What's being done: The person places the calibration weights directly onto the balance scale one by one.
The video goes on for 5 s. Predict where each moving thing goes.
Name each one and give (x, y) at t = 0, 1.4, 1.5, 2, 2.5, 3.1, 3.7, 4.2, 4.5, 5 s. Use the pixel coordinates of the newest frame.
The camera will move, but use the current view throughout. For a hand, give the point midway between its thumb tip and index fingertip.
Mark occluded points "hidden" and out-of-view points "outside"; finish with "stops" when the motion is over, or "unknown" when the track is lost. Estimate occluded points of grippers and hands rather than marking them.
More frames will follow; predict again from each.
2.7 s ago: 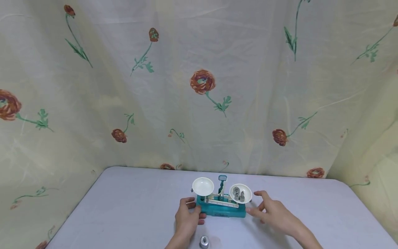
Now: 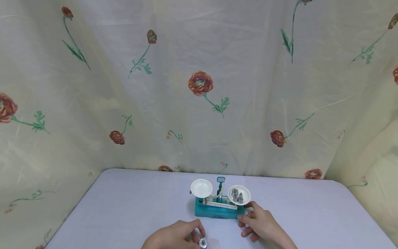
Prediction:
large silver calibration weight: (203, 243) (203, 234) (202, 231) (200, 213) (195, 184) (197, 179) (199, 184) stops
left hand: (206, 234) (209, 228) (209, 225) (209, 209) (203, 181) (204, 176) (205, 180) stops

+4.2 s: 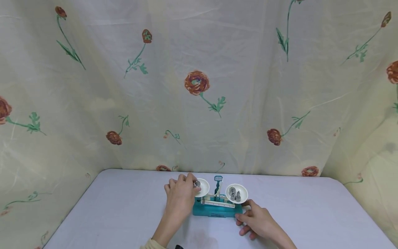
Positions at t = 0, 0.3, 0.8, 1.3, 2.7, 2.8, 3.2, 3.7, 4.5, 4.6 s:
left hand: (203, 182) (204, 181) (204, 180) (203, 178) (207, 188) (209, 192) (212, 216) (217, 243) (218, 248) (217, 248)

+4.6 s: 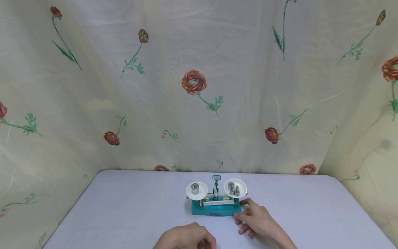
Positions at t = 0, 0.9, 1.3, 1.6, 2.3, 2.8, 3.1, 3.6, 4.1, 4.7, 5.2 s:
small silver calibration weight: hidden hidden (208, 246) (207, 233) (202, 208) (197, 193) (197, 193) hidden hidden hidden hidden

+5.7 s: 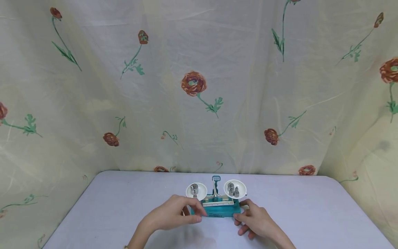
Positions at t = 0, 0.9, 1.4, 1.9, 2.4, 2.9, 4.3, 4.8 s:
medium silver calibration weight: hidden hidden hidden hidden (199, 247) (201, 227) (196, 186) (199, 186)
left hand: (208, 212) (198, 243) unknown

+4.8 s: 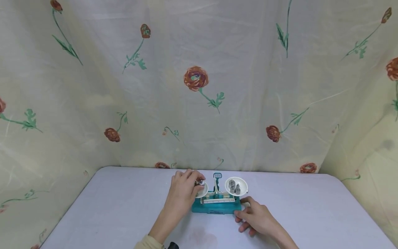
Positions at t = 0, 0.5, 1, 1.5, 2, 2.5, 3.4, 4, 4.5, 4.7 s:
small silver calibration weight: hidden hidden hidden hidden hidden hidden hidden hidden (216, 246) (211, 227)
left hand: (209, 179) (209, 182) (210, 183) (210, 182) (216, 184) (226, 224) outside (224, 248) (221, 238) (217, 223)

